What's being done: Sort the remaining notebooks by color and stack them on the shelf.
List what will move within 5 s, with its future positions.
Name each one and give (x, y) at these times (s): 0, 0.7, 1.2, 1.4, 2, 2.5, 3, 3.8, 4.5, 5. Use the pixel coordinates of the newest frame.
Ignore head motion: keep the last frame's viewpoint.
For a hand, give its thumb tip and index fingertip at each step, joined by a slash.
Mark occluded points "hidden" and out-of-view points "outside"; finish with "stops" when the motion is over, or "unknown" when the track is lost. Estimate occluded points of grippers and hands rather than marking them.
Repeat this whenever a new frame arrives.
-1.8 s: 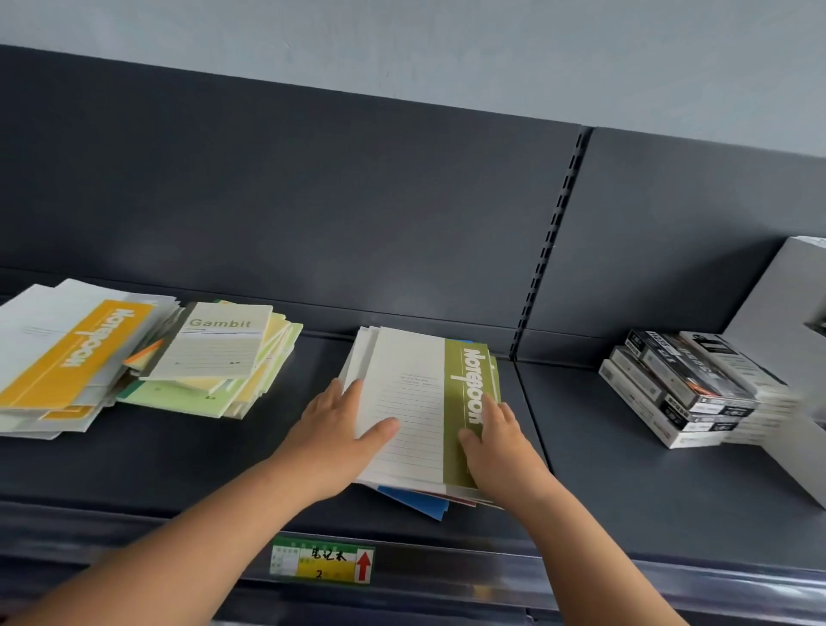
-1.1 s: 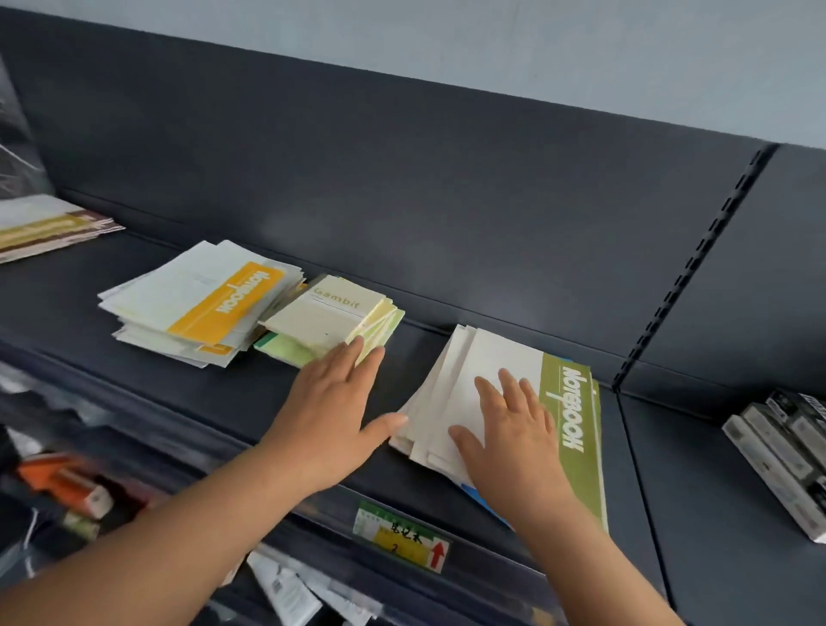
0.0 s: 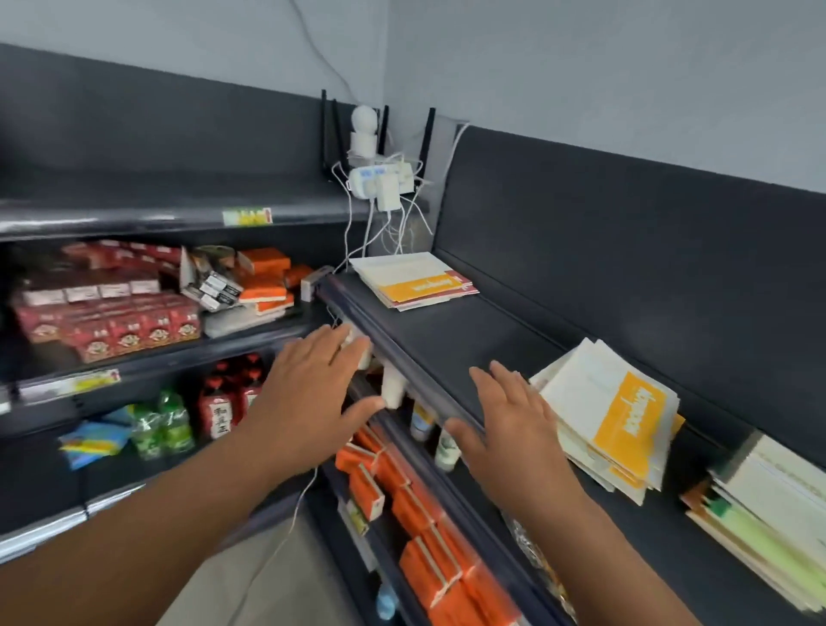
yellow-striped white notebooks: (413, 278) (413, 278) (413, 278) (413, 278) (411, 286) (425, 295) (449, 278) (545, 352) (596, 343) (629, 380)
bunch of red-striped notebooks: (413, 265) (413, 265) (413, 265) (413, 265) (425, 255) (440, 263) (473, 229) (544, 297) (569, 292) (544, 279)
left hand: (385, 392)/(367, 325) (305, 303)/(290, 267) (361, 268)/(355, 243) (377, 259)/(374, 238) (391, 265)/(384, 264) (402, 273)/(407, 273) (417, 246)/(422, 241) (481, 327)/(500, 315) (527, 312)/(544, 297) (505, 274)/(513, 259)
right hand: (449, 407)/(471, 354) (372, 317)/(396, 291) (400, 293)/(424, 280) (407, 289)/(431, 282) (410, 281)/(426, 293) (430, 288)/(434, 292) (452, 278)/(455, 273) (556, 359)/(579, 369) (630, 360)/(618, 366) (651, 389)/(640, 394)

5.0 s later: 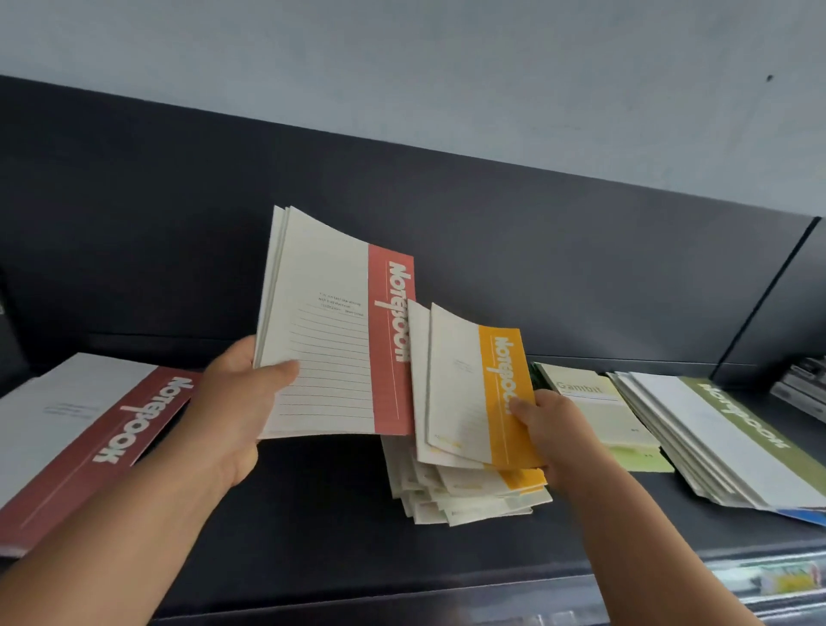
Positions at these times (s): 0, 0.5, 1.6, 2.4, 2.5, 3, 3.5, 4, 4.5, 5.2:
yellow-striped white notebooks: (480, 391) (464, 443) (453, 412) stops
bunch of red-striped notebooks: (338, 329) (381, 324) (758, 404) (739, 401) (737, 395) (744, 386) (714, 441) (706, 429) (706, 429) hidden
left hand: (301, 360)/(305, 334) (332, 357)/(334, 329) (743, 404)/(769, 399) (762, 407)/(777, 388) (760, 401)/(775, 384) (762, 385)/(772, 376) (743, 445)/(699, 419) (772, 454)/(733, 391) outside/(429, 517) outside
right hand: (512, 393)/(509, 404) (503, 415)/(504, 403) outside (824, 425)/(811, 427) (822, 417)/(810, 415) outside (812, 450)/(812, 437) (798, 444)/(784, 404) (601, 551)/(575, 460) (206, 598)/(230, 486)

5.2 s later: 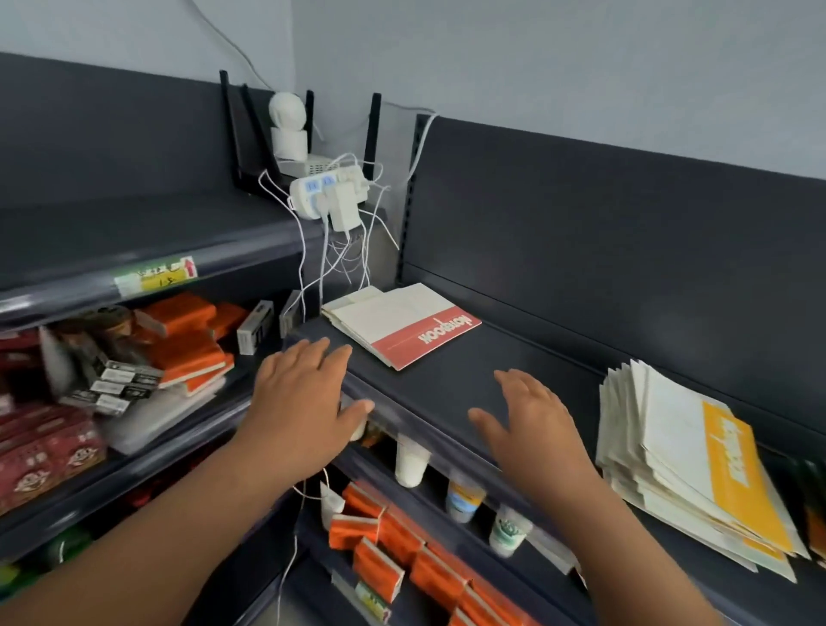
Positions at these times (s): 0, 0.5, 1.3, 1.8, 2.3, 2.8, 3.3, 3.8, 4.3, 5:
red-striped white notebook: (408, 324) (408, 324) (431, 331) (448, 344) (440, 346) (442, 346) (440, 339) (444, 346) (441, 343) (467, 324)
grey-striped white notebook: hidden hidden (386, 347) (397, 319) (398, 317) (398, 316) (401, 310) (403, 317) (411, 307) (427, 287)
grey-striped white notebook: (346, 306) (346, 306) (375, 301) (387, 313) (391, 320) (395, 314) (400, 309) (400, 311) (406, 305) (420, 280)
yellow Gambit notebook with orange spine: hidden hidden (358, 275) (366, 283) (379, 288) (384, 283) (389, 278) (394, 273) (402, 266) (416, 242)
left hand: (375, 388)/(351, 328) (379, 323)/(362, 292) (379, 304)/(371, 292) (378, 314)/(370, 293) (392, 317)/(388, 314) (392, 323)/(393, 308) (385, 306)/(401, 305) (390, 325)/(398, 310) (394, 326)/(406, 310) (407, 306)/(419, 288)
right hand: (473, 405)/(497, 365) (434, 352)/(455, 333) (456, 330)/(461, 333) (480, 344)/(488, 342) (467, 345)/(476, 341) (471, 347)/(476, 341) (469, 348)/(477, 343) (474, 354)/(481, 348) (474, 350)/(483, 350) (505, 342)/(513, 336)

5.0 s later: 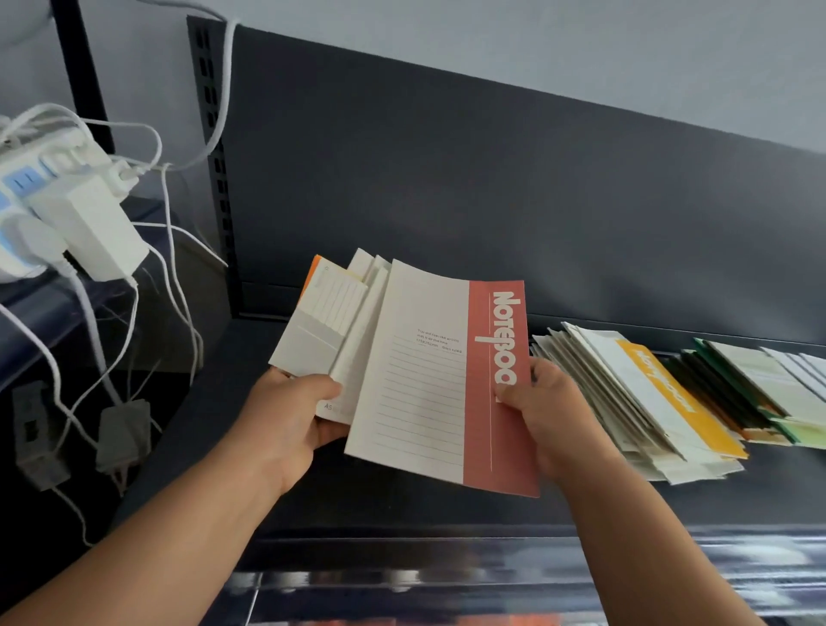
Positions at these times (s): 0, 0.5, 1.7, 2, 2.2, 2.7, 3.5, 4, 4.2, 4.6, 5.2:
red-striped white notebook: (445, 377) (634, 398) outside outside outside outside stops
grey-striped white notebook: (361, 342) (628, 375) outside outside outside outside outside outside outside outside outside
grey-striped white notebook: (319, 320) (562, 344) outside outside outside outside outside outside outside (801, 366) (733, 361)
grey-striped white notebook: hidden hidden hidden hidden hidden hidden hidden outside outside (803, 288) (742, 269)
grey- and yellow-striped notebook pair: (361, 262) (596, 278) outside outside outside outside outside outside outside (805, 281) (738, 278)
yellow Gambit notebook with orange spine: (311, 274) (543, 285) outside outside outside outside outside outside outside (801, 335) (731, 355)
left hand: (344, 384)/(343, 345) (572, 415)/(564, 375) outside outside outside outside outside outside outside (782, 403)/(776, 377) (736, 403)/(693, 368)
right hand: (495, 378)/(497, 364) (734, 422)/(735, 404) outside outside outside outside outside outside outside (791, 369)/(781, 357) (759, 375)/(742, 365)

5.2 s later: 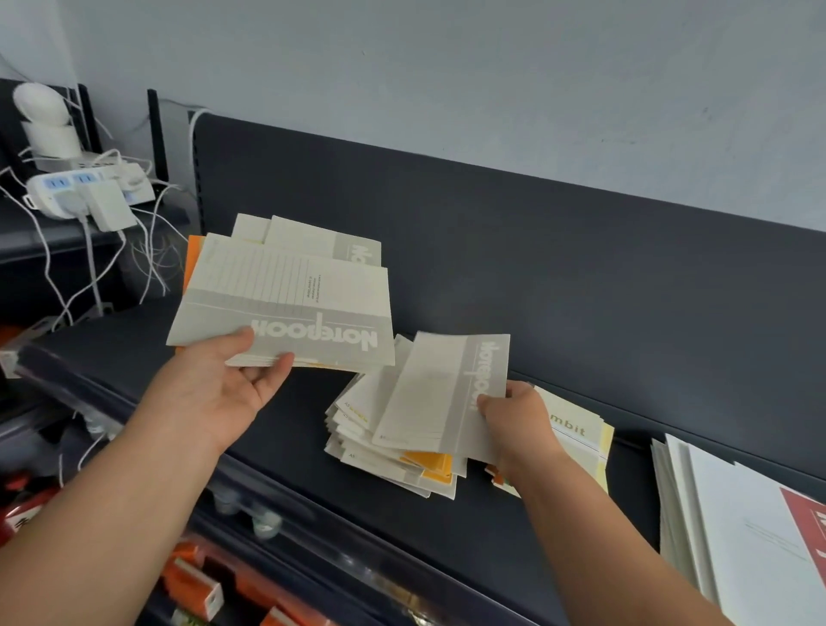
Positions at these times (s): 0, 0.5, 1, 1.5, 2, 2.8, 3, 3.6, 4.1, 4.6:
grey-striped white notebook: (445, 394) (417, 467) (417, 467) (417, 467) (417, 467) (417, 467) (434, 472) (438, 407) hidden hidden
grey-striped white notebook: (284, 303) (363, 340) (380, 356) (398, 347) (455, 370) (410, 408) (420, 409) (420, 389) hidden hidden
grey-striped white notebook: (323, 243) (403, 275) (421, 290) (390, 413) (314, 324) (343, 323) (354, 329) (342, 335) (387, 348) (411, 364)
grey- and yellow-striped notebook pair: (250, 228) (337, 252) (357, 264) (337, 272) (259, 263) (293, 257) (307, 262) (295, 258) (346, 263) (373, 272)
yellow Gambit notebook with orange spine: (194, 262) (281, 299) (300, 307) (291, 323) (234, 322) (263, 317) (273, 320) (261, 321) (307, 322) (330, 330)
left hand: (260, 328)/(253, 301) (330, 356)/(327, 338) (347, 367)/(348, 348) (333, 361)/(335, 343) (273, 353)/(269, 331) (301, 349)/(298, 328) (312, 356)/(308, 332) (296, 360)/(294, 333) (338, 369)/(339, 341) (356, 381)/(359, 355)
right hand: (484, 398)/(478, 386) (469, 365)/(456, 380) (461, 364)/(458, 380) (460, 379)/(464, 379) (464, 403)/(473, 398) (424, 454)/(436, 442) (408, 508)/(422, 415) (373, 448)/(383, 389) (427, 379)/(416, 378) (411, 399)/(418, 378)

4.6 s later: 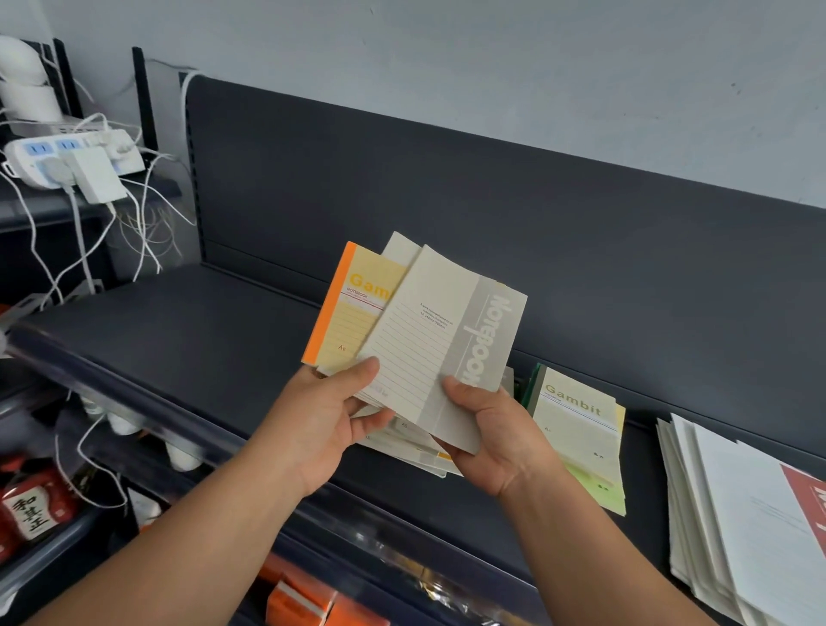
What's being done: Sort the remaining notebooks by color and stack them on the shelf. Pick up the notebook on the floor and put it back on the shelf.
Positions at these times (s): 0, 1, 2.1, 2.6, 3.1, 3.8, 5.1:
grey-striped white notebook: (441, 346) (464, 348) (423, 383) (413, 415) hidden hidden hidden
grey- and yellow-striped notebook pair: (401, 249) (422, 248) (323, 252) (416, 308) (415, 368) (420, 374) (420, 374)
yellow Gambit notebook with orange spine: (351, 310) (381, 324) (270, 272) (366, 307) (337, 291) (599, 390) (639, 486)
left hand: (379, 363)/(380, 335) (362, 380)/(380, 339) (262, 329)/(261, 290) (343, 356)/(353, 326) (307, 337)/(319, 303) (544, 407)/(553, 386) outside/(654, 608)
right hand: (433, 381)/(440, 360) (462, 388)/(481, 363) (443, 398)/(444, 382) (446, 340)/(451, 338) (456, 393)/(454, 369) (606, 413)/(611, 381) outside

